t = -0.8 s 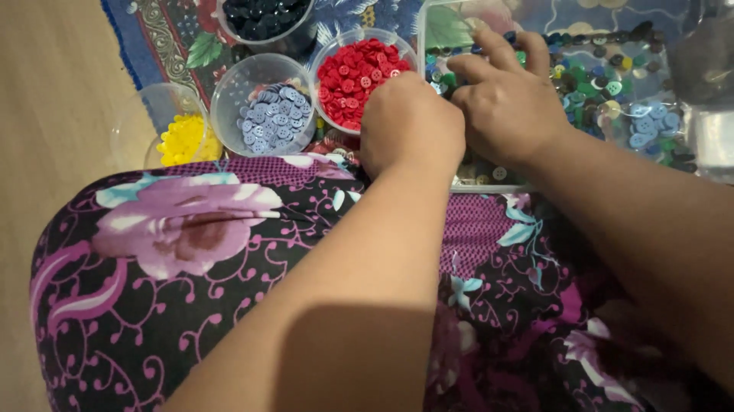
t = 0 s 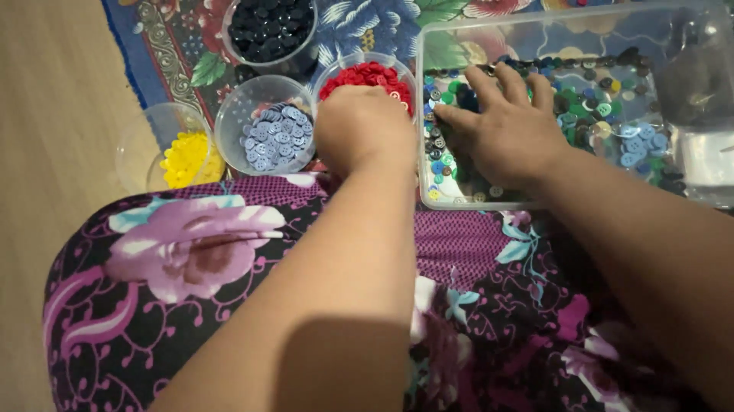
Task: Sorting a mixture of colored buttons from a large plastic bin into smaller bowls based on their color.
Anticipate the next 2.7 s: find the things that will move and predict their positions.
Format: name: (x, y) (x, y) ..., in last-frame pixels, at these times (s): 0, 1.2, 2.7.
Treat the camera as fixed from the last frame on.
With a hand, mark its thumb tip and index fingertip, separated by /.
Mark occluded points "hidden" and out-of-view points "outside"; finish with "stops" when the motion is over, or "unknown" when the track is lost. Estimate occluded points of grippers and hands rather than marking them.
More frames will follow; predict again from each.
left hand: (366, 105)/(370, 121) (436, 114)/(441, 111) (487, 177)/(490, 179)
right hand: (459, 143)/(442, 108) (461, 123)/(456, 107) (621, 93)/(613, 90)

